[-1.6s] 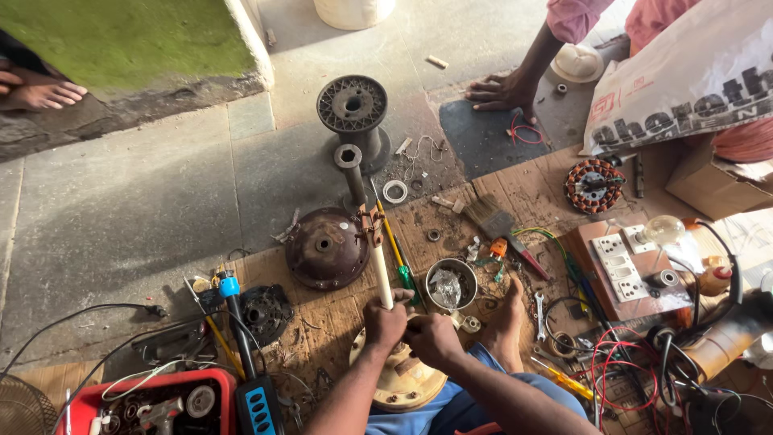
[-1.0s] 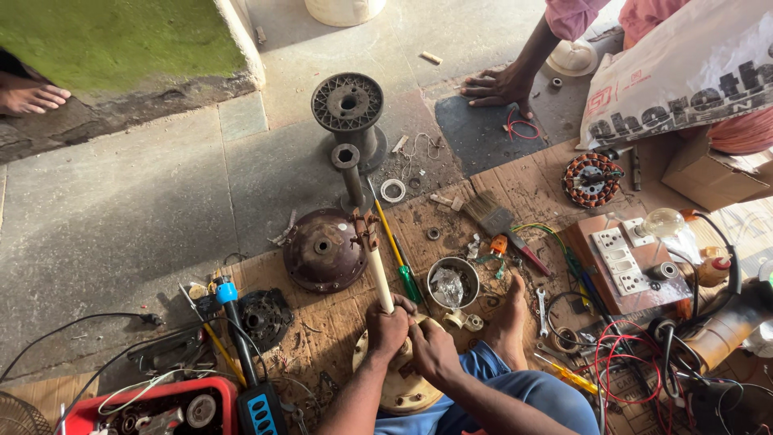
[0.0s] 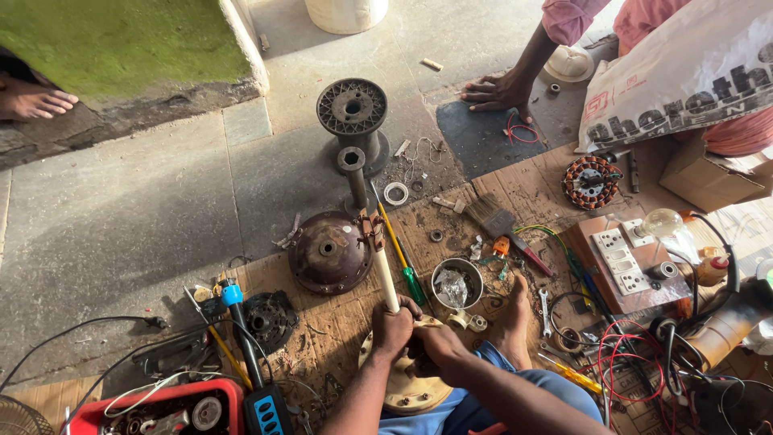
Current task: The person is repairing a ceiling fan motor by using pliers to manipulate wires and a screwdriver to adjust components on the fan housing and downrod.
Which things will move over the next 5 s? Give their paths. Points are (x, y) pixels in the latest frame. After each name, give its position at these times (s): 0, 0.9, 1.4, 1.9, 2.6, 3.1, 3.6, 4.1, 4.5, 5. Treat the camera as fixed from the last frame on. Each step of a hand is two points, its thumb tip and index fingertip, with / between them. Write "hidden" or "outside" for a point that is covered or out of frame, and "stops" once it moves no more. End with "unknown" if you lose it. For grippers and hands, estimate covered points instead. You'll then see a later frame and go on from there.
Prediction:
red-handled pliers: hidden outside (487, 352) (473, 346) (474, 365) (476, 348) (480, 379) outside outside outside
cream fan downrod with rusty clamp: (384, 277) (394, 265) (399, 277) (400, 278) (403, 281) (401, 280) (403, 281) (402, 278) (408, 280) (407, 276)
left hand: (405, 312)/(415, 312) (412, 304)/(419, 306) (413, 316)/(424, 318) (414, 318)/(426, 320) (417, 321)/(428, 324) (416, 319)/(427, 323) (417, 322)/(428, 326) (420, 317)/(426, 308) (414, 319)/(425, 311) (413, 316)/(424, 310)
right hand: (413, 332)/(412, 347) outside (518, 392)/(516, 382) (504, 386)/(488, 365) (534, 391)/(521, 395) (515, 396)/(495, 369) (537, 412)/(531, 416) outside (420, 344)/(425, 348) (422, 339)/(429, 348)

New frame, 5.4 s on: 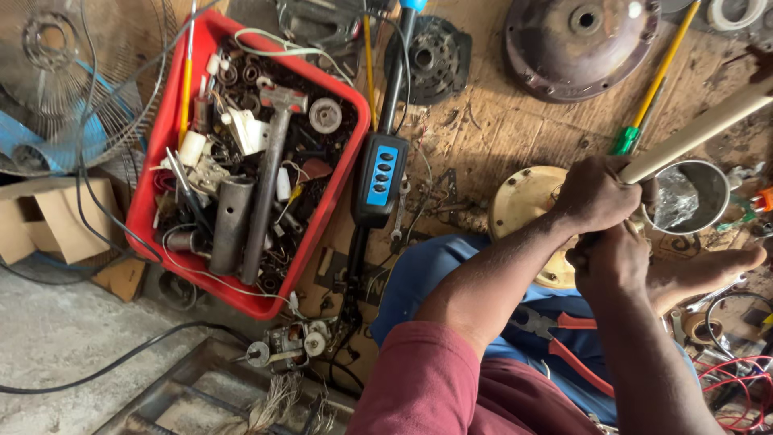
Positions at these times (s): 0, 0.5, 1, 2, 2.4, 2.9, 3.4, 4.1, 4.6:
red-handled pliers: (560, 335) (560, 335) (560, 335) (592, 389) (674, 347) (677, 290) (658, 299) (668, 315) (673, 321)
cream fan downrod with rusty clamp: (685, 137) (706, 144) (706, 136) (681, 138) (680, 138) (677, 138) (682, 148) (683, 149) (670, 146)
left hand: (638, 182)/(654, 194) (643, 181)/(660, 186) (641, 188)/(660, 203) (630, 198)/(645, 211) (630, 198)/(649, 211) (631, 195)/(647, 208) (633, 202)/(647, 216) (680, 208)/(677, 201) (634, 199)/(651, 213)
right hand: (609, 212)/(597, 220) (609, 219)/(613, 203) (602, 219)/(594, 223) outside/(614, 434) (654, 419)/(642, 371) (650, 342)/(665, 310) (678, 357)/(663, 330) (662, 388)/(646, 354) (653, 379)/(657, 335)

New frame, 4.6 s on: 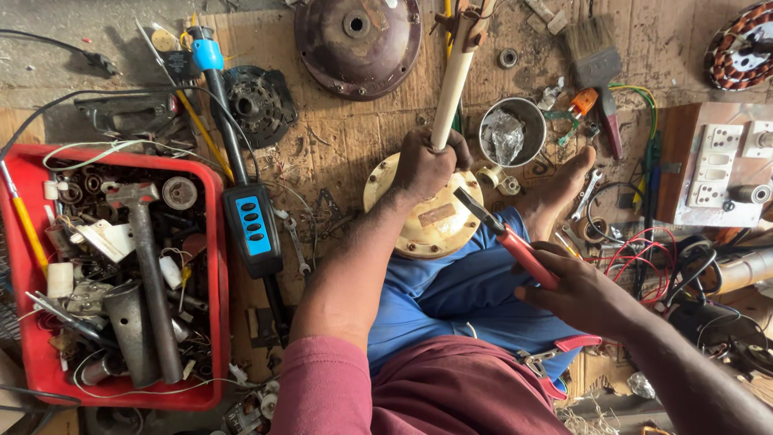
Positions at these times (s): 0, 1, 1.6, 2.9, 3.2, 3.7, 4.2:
red-handled pliers: (508, 239) (503, 227) (500, 228) (500, 232) (496, 231) (514, 221) (503, 227)
cream fan downrod with rusty clamp: (451, 97) (451, 103) (456, 103) (455, 113) stops
left hand: (449, 150)/(464, 156) (446, 152)/(460, 163) stops
right hand: (516, 293)/(512, 254) (527, 270)/(521, 254) (518, 281)/(508, 239) (537, 275)/(529, 265) (558, 273)/(538, 276) (529, 279)/(514, 233) (529, 270)/(504, 245)

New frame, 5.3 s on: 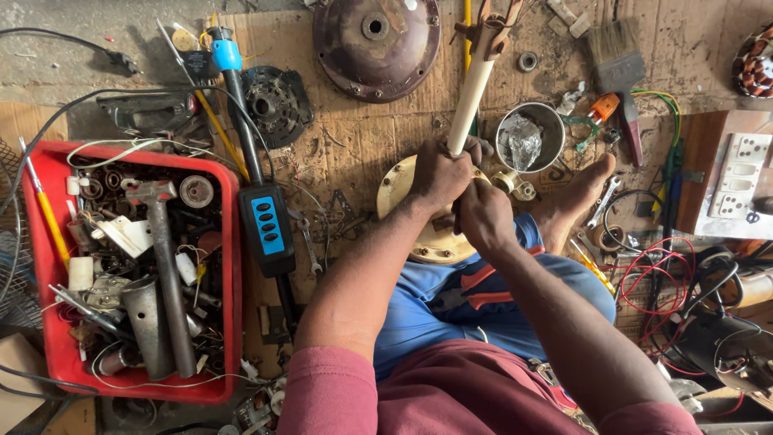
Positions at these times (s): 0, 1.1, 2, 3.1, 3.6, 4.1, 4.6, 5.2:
left hand: (462, 154)/(475, 161) (461, 158)/(475, 164) (483, 146)/(489, 140) (483, 143)/(489, 138) (484, 144)/(491, 139) stops
right hand: (461, 181)/(457, 193) (483, 207)/(475, 182) (465, 186)/(462, 184) (470, 179)/(457, 183) (463, 179)/(452, 180) (465, 178)/(456, 183) (461, 179)/(454, 179) (464, 173)/(453, 189)

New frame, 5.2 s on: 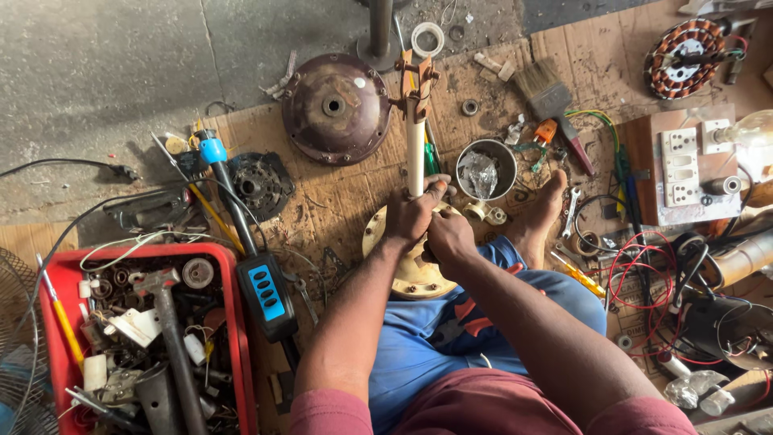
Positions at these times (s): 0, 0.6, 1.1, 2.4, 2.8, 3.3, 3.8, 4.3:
red-handled pliers: (469, 319) (469, 319) (469, 319) (469, 319) (469, 319) (469, 319) (473, 333) (481, 334)
right hand: (429, 209)/(425, 225) (428, 213)/(426, 231) (433, 215)/(430, 222) (430, 224)/(431, 220) (425, 217)/(429, 220) (473, 258)/(483, 247) (500, 348)/(511, 329) (525, 355)/(513, 337)

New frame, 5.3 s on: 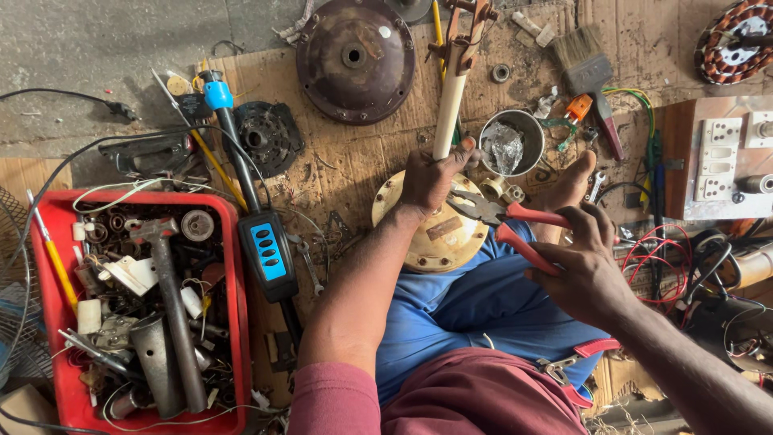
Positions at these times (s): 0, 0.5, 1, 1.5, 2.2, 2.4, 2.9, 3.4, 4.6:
red-handled pliers: (508, 222) (503, 219) (498, 233) (522, 226) (510, 222) (506, 220) (501, 231) (520, 233) (503, 242)
left hand: (469, 145)/(475, 151) (473, 146)/(479, 156) (476, 151)/(476, 167) (469, 147)/(471, 165) (470, 147)/(472, 166) (469, 148)/(472, 166) (473, 152)/(475, 171) (472, 149)/(475, 168) (475, 154)/(480, 160)
right hand: (533, 280)/(529, 249) (523, 273)/(519, 247) (542, 249)/(540, 270) (550, 284)/(543, 258) (533, 280)/(529, 253) (530, 275)/(524, 252) (533, 277)/(532, 275) (552, 293)/(544, 264) (561, 300)/(543, 296)

